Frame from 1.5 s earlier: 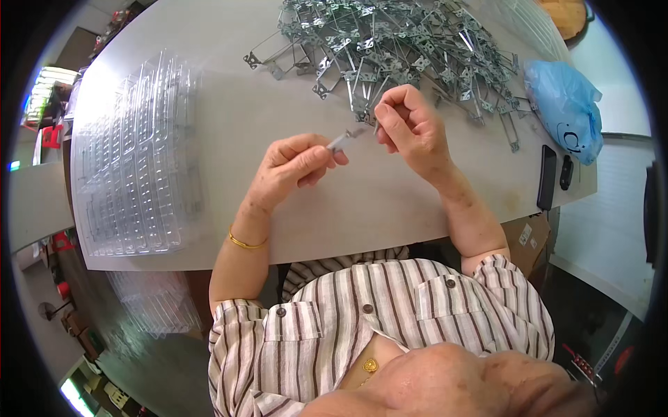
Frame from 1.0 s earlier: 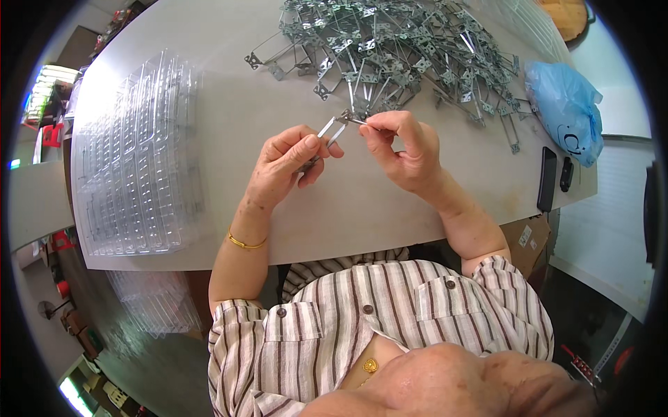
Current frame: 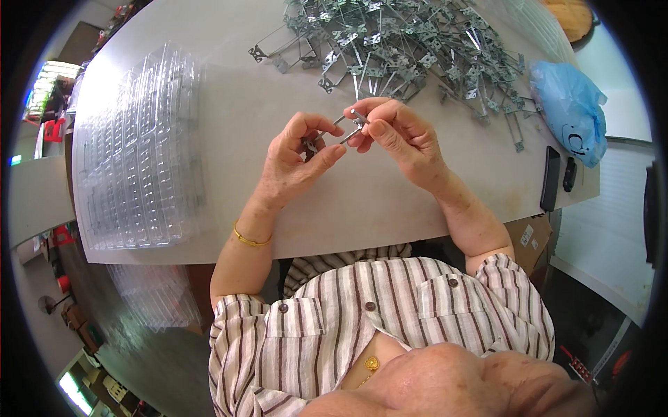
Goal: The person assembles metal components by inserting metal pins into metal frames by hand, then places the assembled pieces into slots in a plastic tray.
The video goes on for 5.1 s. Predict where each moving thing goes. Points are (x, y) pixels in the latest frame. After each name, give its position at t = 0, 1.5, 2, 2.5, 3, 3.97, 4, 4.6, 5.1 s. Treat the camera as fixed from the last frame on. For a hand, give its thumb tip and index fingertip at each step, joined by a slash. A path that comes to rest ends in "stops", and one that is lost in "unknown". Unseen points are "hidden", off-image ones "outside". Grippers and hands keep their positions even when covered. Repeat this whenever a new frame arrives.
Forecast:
metal frame with hinged end plates: (334, 133) (369, 122) (196, 104) (82, 157) (96, 144) hidden hidden (91, 148) (91, 148)
thin metal pin: (359, 115) hidden hidden (340, 148) (346, 150) (336, 152) (337, 148) (319, 157) (318, 164)
left hand: (340, 150)/(333, 129) (350, 142)/(354, 135) (196, 125)/(195, 122) (85, 166)/(88, 165) (95, 153)/(96, 151) (84, 138)/(82, 138) (84, 130)/(82, 132) (300, 23)/(287, 22) (294, 48)/(284, 38)
right hand: (379, 126)/(368, 127) (409, 89)/(399, 95) (365, 117)/(363, 122) (349, 150)/(355, 151) (355, 151)/(361, 154) (352, 153)/(355, 151) (352, 150)/(355, 149) (334, 159)/(337, 156) (333, 166)/(340, 163)

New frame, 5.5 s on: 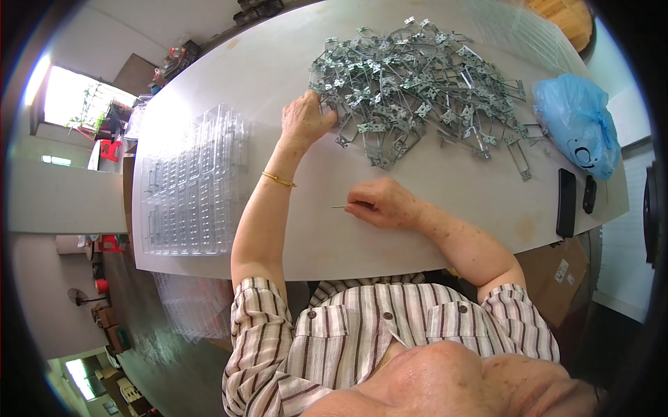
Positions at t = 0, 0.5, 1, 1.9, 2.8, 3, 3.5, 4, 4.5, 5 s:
metal frame with hinged end plates: hidden (326, 106) (328, 124) (339, 173) (340, 170) (341, 172) (349, 179) (338, 170) stops
thin metal pin: (339, 206) (340, 207) (339, 203) (356, 163) (356, 166) (355, 167) hidden hidden hidden (357, 166)
left hand: (330, 111)/(315, 106) (330, 112)/(315, 108) (334, 110)/(325, 113) (331, 159)/(349, 174) (339, 169)/(346, 179) (343, 173)/(348, 179) (354, 187)/(350, 184) (332, 167)/(347, 180) stops
right hand: (352, 209)/(357, 205) (351, 209)/(358, 205) (350, 206)/(354, 204) (367, 168)/(365, 173) (366, 172)/(362, 162) (364, 174)/(359, 163) (365, 178)/(362, 179) (377, 156)/(372, 157) (364, 172)/(357, 171) (365, 172)/(360, 167)

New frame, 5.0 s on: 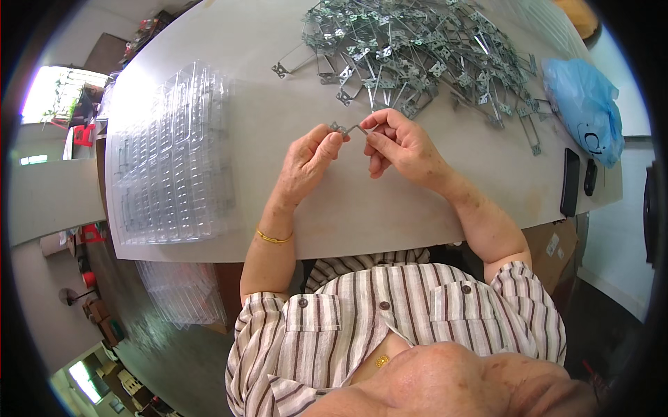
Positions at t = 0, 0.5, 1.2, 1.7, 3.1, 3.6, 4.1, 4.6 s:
metal frame with hinged end plates: (340, 130) (347, 135) (367, 157) (359, 170) (354, 149) (324, 137) (343, 138) (350, 147)
left hand: (337, 133)/(346, 142) (344, 139)/(347, 146) (364, 160)/(360, 161) (363, 178)/(363, 173) (362, 160)/(354, 153) (326, 142)/(329, 117) (344, 157)/(340, 119) (334, 136)/(352, 146)
right hand: (372, 135)/(365, 131) (376, 138)/(369, 129) (377, 143)/(374, 146) (375, 131)/(371, 135) (370, 144)/(368, 150) (369, 141)/(368, 146) (379, 129)/(377, 130) (377, 135)/(376, 133)

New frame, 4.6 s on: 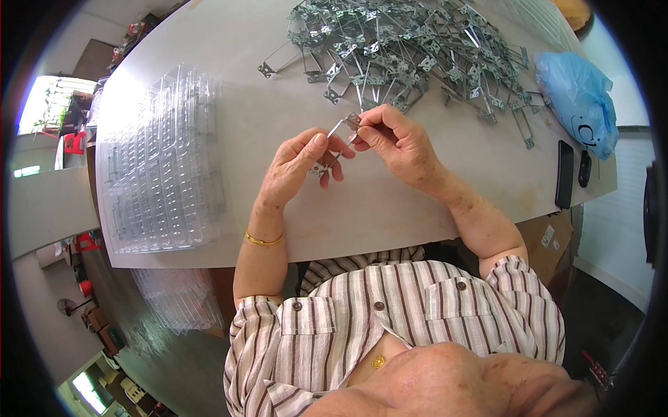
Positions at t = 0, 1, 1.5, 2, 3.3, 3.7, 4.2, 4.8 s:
metal frame with hinged end plates: (337, 144) (334, 139) (337, 151) (337, 142) (349, 162) (328, 134) (337, 144) (343, 140)
thin metal pin: hidden (352, 123) (357, 128) hidden (372, 152) (361, 119) (352, 129) hidden
left hand: (320, 134)/(340, 143) (331, 147)/(333, 149) (340, 159)/(338, 158) (331, 152)/(333, 160) (339, 166)/(340, 174) (321, 139)/(328, 153) (333, 148)/(335, 157) (347, 153)/(341, 150)
right hand: (365, 131)/(364, 129) (366, 133)/(363, 124) (363, 133)/(361, 137) (377, 115)/(378, 118) (364, 133)/(364, 143) (367, 130)/(368, 133) (360, 137)/(359, 142) (380, 118)/(372, 118)

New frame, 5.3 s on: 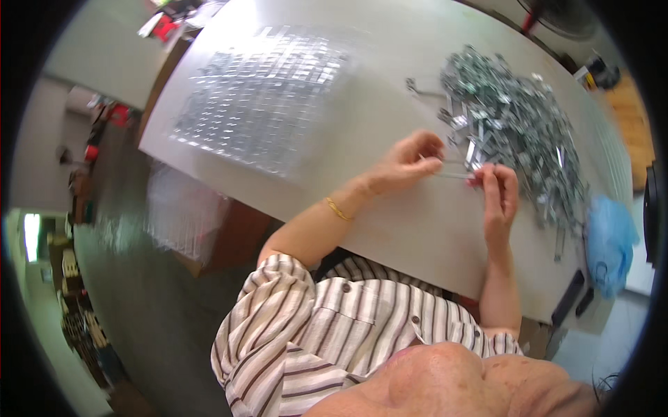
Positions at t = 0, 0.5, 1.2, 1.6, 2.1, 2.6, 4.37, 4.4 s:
metal frame with hinged end plates: (451, 169) (450, 165) (458, 151) (436, 141) (223, 96) (230, 92) (229, 61) (229, 61)
left hand: (439, 164)/(442, 152) (436, 153)/(438, 149) (443, 150)/(441, 151) (409, 144)/(404, 143) (199, 112)/(202, 114) (212, 105)/(210, 108) (420, 165)/(410, 176) (425, 163)/(416, 171)
right hand: (489, 174)/(485, 171) (492, 174)/(489, 169) (498, 170)/(496, 166) (463, 173)/(466, 171) (467, 185)/(472, 183) (478, 191)/(481, 191) (447, 221)/(449, 216) (446, 223)/(448, 218)

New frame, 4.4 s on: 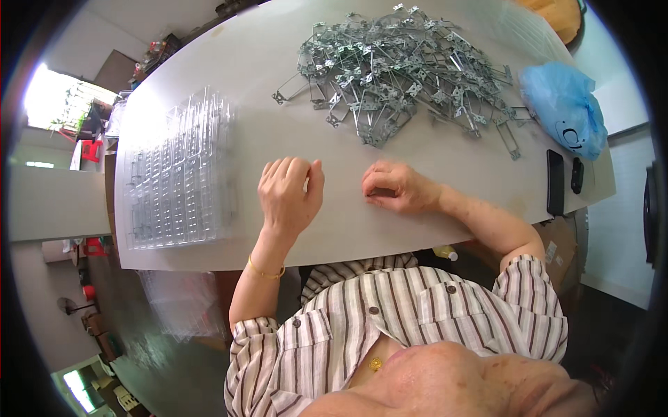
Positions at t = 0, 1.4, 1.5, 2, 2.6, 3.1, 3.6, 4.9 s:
metal frame with hinged end plates: (294, 88) (317, 130) (322, 136) (322, 145) (316, 142) (337, 139) (342, 154) (322, 147)
thin metal pin: hidden hidden hidden (350, 127) (336, 123) hidden hidden (337, 138)
left hand: (310, 164)/(305, 177) (308, 121)/(314, 123) (314, 124)/(321, 130) (313, 133)/(322, 141) (310, 134)/(318, 138) (333, 144)/(340, 146) (345, 159)/(348, 158) (318, 147)/(325, 150)
right hand: (373, 199)/(371, 194) (371, 191)/(367, 186) (372, 186)/(369, 182) (360, 134)/(359, 132) (342, 124)/(344, 123) (347, 126)/(345, 126) (350, 131)/(357, 136) (344, 128)/(340, 134)

